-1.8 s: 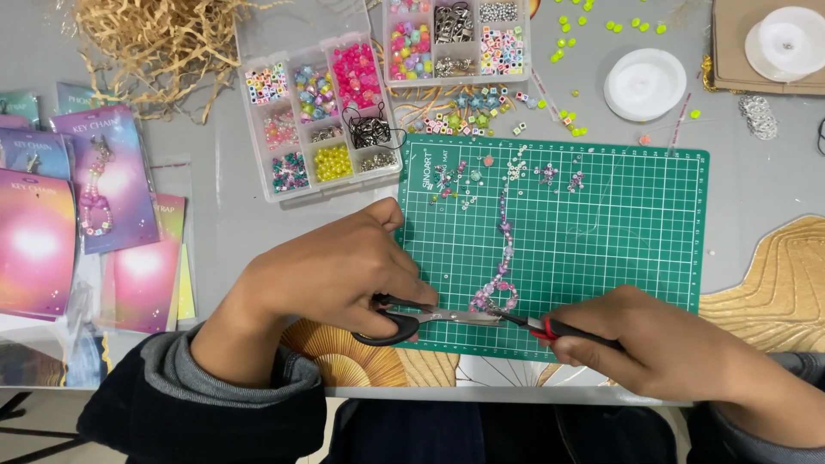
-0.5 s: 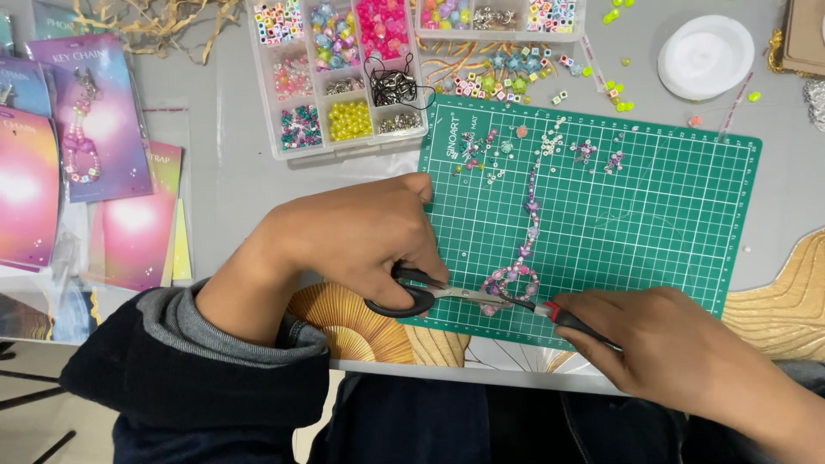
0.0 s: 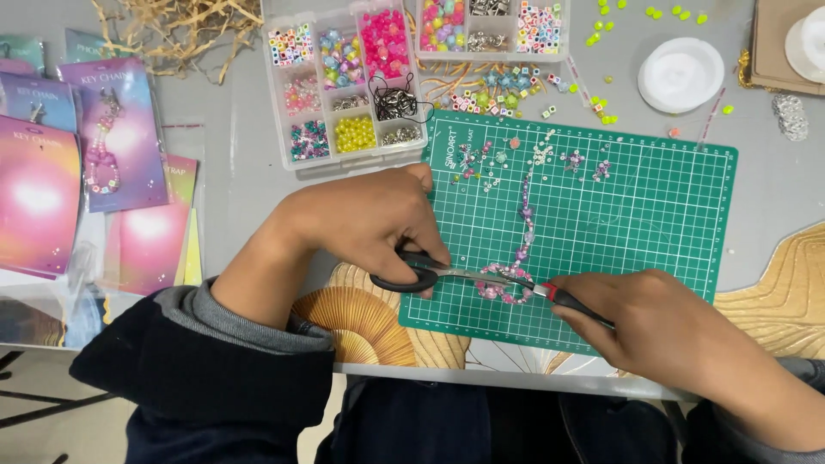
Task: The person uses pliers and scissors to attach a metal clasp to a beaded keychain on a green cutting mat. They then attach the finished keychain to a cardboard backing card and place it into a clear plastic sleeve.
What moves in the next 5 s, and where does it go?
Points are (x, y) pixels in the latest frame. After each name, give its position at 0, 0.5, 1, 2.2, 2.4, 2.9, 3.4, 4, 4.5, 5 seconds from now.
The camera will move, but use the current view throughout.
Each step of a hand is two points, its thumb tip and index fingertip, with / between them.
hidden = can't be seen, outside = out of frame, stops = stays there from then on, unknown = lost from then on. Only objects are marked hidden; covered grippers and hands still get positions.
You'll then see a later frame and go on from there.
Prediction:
black-handled scissors: (436, 272) (436, 271) (445, 266) (453, 223) (421, 207) stops
red-handled pliers: (554, 295) (555, 296) (567, 288) (635, 285) (629, 306) (605, 331) (638, 242) (638, 300) (608, 314) (597, 310)
pink and purple beaded keychain: (514, 266) (513, 265) (515, 265) (568, 244) (559, 250) (540, 284) (529, 264) (526, 270) (519, 280) (516, 273)
left hand: (434, 294)/(411, 286) (434, 292)/(410, 287) (428, 269)/(411, 274) (403, 221)/(418, 231) (474, 228)/(485, 226) (554, 305)/(569, 289) (522, 265)/(534, 249) (524, 271)/(529, 256) (522, 277)/(530, 261) (520, 267)/(523, 256)
right hand: (558, 317)/(553, 301) (558, 319)/(553, 288) (567, 303)/(581, 330) (649, 288)/(629, 328) (644, 312)/(621, 350) (618, 343)/(606, 382) (637, 260)/(625, 220) (634, 310)/(638, 273) (601, 324)/(617, 292) (589, 319)/(603, 295)

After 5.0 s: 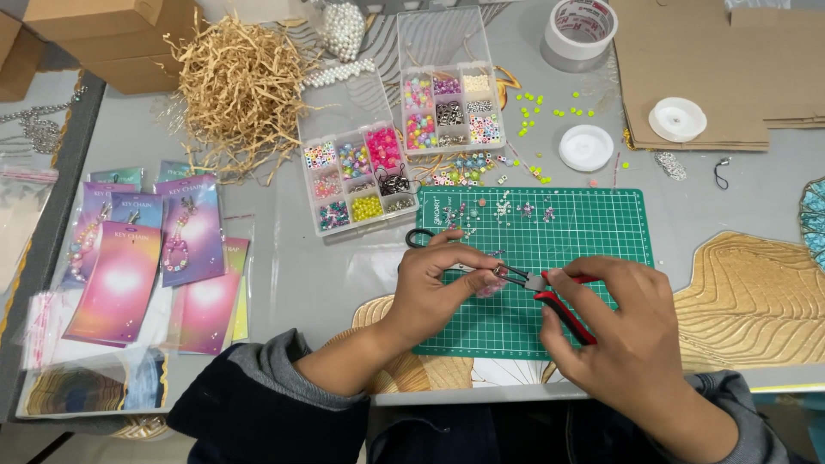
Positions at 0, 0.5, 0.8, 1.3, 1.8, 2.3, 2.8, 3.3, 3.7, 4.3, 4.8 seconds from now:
red-handled pliers: (550, 293) (508, 324) (508, 324) (520, 316) (545, 293) (545, 298) (544, 303) (547, 301) (539, 305) (542, 311) (540, 311)
pink and purple beaded keychain: (492, 280) (513, 297) (508, 269) (503, 269) (500, 269) (498, 278) (497, 282) (498, 284) (497, 286) stops
left hand: (494, 274)/(496, 267) (510, 290)/(510, 282) (495, 256)/(499, 246) (498, 260)/(502, 253) (502, 270)/(502, 260) (499, 274)/(499, 267) (497, 276)/(497, 269) (495, 275)/(499, 267) (498, 283)/(500, 269) (499, 291)/(497, 278) (499, 287)/(499, 276)
right hand: (548, 302)/(549, 278) (534, 294)/(526, 293) (534, 268)/(523, 261) (515, 350)/(529, 306) (554, 331)/(567, 289) (550, 348)/(571, 303) (557, 356)/(572, 313) (554, 352)/(569, 306) (540, 347)/(559, 302) (540, 357)/(561, 313) (548, 358)/(565, 319)

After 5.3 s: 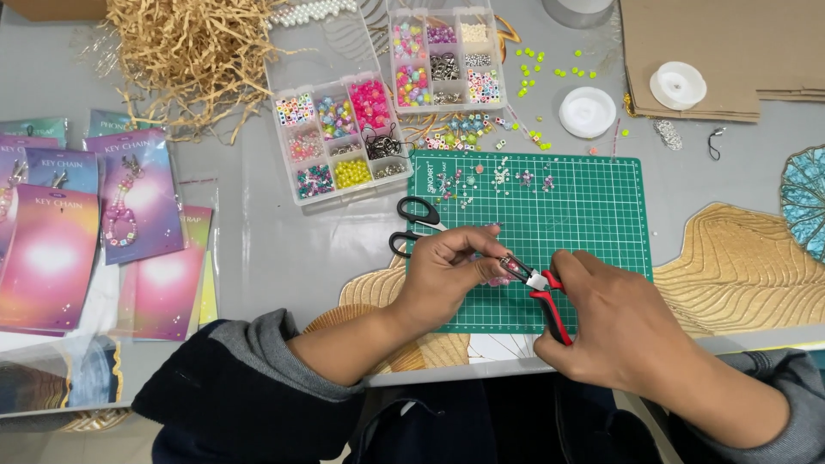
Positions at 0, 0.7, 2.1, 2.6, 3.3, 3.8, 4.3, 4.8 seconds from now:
red-handled pliers: (544, 290) (546, 286) (646, 241) stops
pink and purple beaded keychain: (504, 269) (505, 265) (611, 239) (604, 302) (531, 279) stops
left hand: (505, 266)/(504, 253) (505, 264)/(503, 251) (632, 225)/(638, 222) (626, 272)/(637, 249) (503, 309)/(505, 295) (526, 374)/(537, 330) (461, 315)/(471, 293) (480, 299)/(482, 270)
right hand: (548, 338)/(563, 294) (552, 334)/(568, 290) (605, 255)/(589, 229) (644, 251)/(633, 239) (599, 258)/(597, 254) (639, 265)/(638, 244) (620, 247)/(619, 235) (620, 179)/(616, 180)

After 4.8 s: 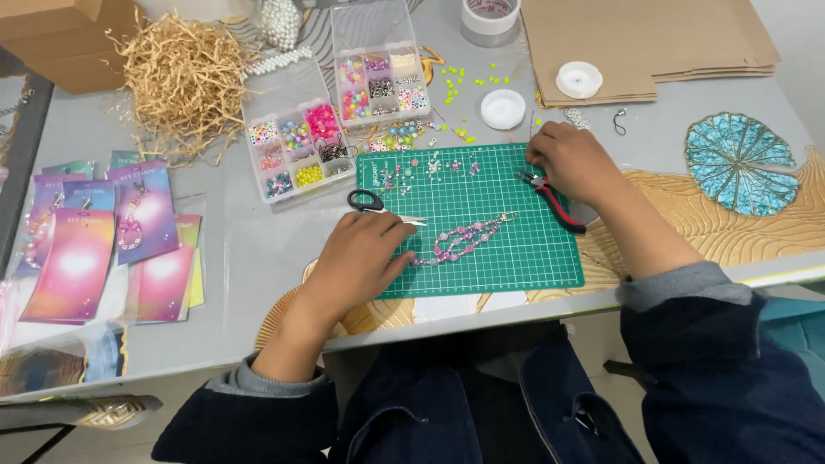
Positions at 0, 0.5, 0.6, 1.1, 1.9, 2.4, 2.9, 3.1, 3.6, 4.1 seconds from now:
pink-orange key chain backing card: (70, 266) (70, 266) (70, 266) (70, 266) (70, 266) (70, 266) (70, 266) (70, 266) (78, 235) (49, 245)
pink-yellow phone strap backing card: (162, 272) (162, 272) (162, 272) (162, 272) (162, 272) (162, 272) (186, 258) (191, 238) (170, 246) (178, 247)
left hand: (409, 255)/(411, 233) (380, 236)/(382, 217) (377, 236)/(381, 219) (317, 201)/(321, 193) (202, 297)/(174, 281) (212, 320)/(180, 309) (159, 325)/(131, 309) (106, 306)/(84, 282) (75, 277)/(24, 258) (23, 274)/outside
right hand: (536, 157)/(534, 159) (736, 56)/(736, 43) (691, 96)/(686, 73) (610, 139)/(609, 127) (419, 231)/(411, 227) (232, 313)/(224, 297) (215, 255)/(204, 189) (221, 234)/(216, 158) (220, 229)/(186, 149) (233, 230)/(206, 177)

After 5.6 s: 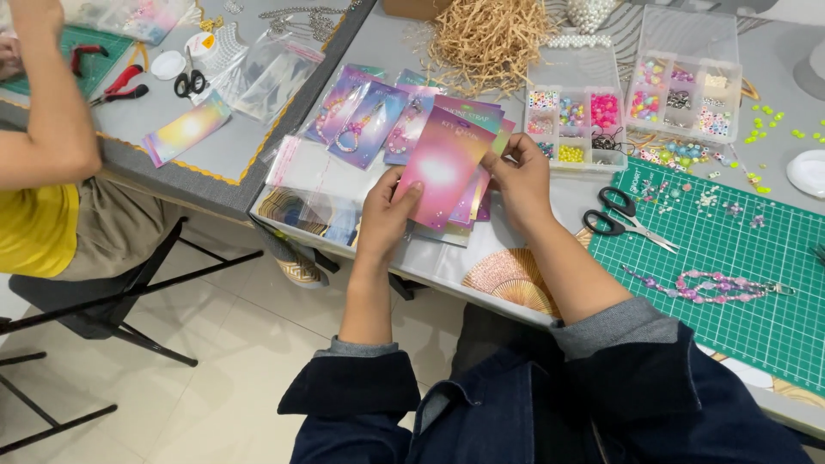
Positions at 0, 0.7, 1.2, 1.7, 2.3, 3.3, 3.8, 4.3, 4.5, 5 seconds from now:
pink and purple beaded keychain: (709, 287) (709, 287) (709, 287) (709, 287) (709, 287) (709, 287) (704, 290) (700, 292) (771, 277) (752, 248)
pink-orange key chain backing card: (442, 168) (431, 173) (431, 163) (397, 156) (453, 166) (523, 152) (663, 254) (752, 225) (738, 209) (723, 201)
pink-yellow phone strap backing card: (494, 161) (494, 179) (476, 189) stops
green phone strap backing card: (480, 126) (473, 153) (476, 170) (446, 163) (411, 133) (434, 163) (453, 190) stops
purple-yellow phone strap backing card: (467, 103) (474, 105) (502, 114) (541, 102) (459, 101) (398, 137) (427, 175) stops
left hand: (422, 184)/(424, 170) (420, 181)/(423, 166) (417, 180)/(414, 162) (386, 179)/(366, 159) (439, 189)/(424, 169) (414, 187)/(388, 162) (653, 214)/(658, 195) (777, 170)/(800, 163) (751, 159)/(773, 152) (730, 148)/(738, 145)
right hand: (484, 149)/(496, 150) (497, 150)/(497, 136) (495, 149)/(488, 150) (556, 115)/(546, 110) (502, 150)/(518, 141) (542, 165)/(550, 151) (693, 264)/(723, 222) (785, 298)/(795, 292) outside (768, 204)/(782, 190)

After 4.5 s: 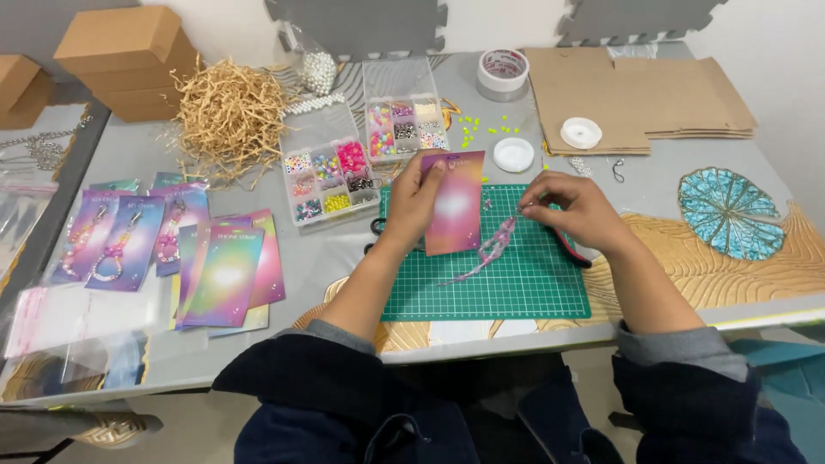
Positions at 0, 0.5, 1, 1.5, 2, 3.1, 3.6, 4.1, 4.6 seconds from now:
pink and purple beaded keychain: (495, 244) (479, 226) (469, 217) (469, 198) (474, 232) stops
pink-orange key chain backing card: (454, 202) (445, 199) (450, 194) (459, 198) (451, 188) (462, 177) (455, 176) (471, 177) (469, 178)
left hand: (437, 166)/(450, 156) (425, 161)/(432, 156) (438, 165)/(442, 156) (447, 182)/(448, 160) (441, 171)/(440, 152) (460, 188)/(457, 173) (446, 185)/(438, 169) (455, 193)/(455, 177) (456, 192)/(459, 179)
right hand: (523, 214)/(521, 205) (471, 191)/(476, 177) (459, 193)/(466, 175) (466, 180)/(470, 170) (470, 181)/(471, 174) (465, 183)/(471, 182) (461, 182)/(463, 173) (467, 178)/(472, 170) (470, 181)/(474, 174)

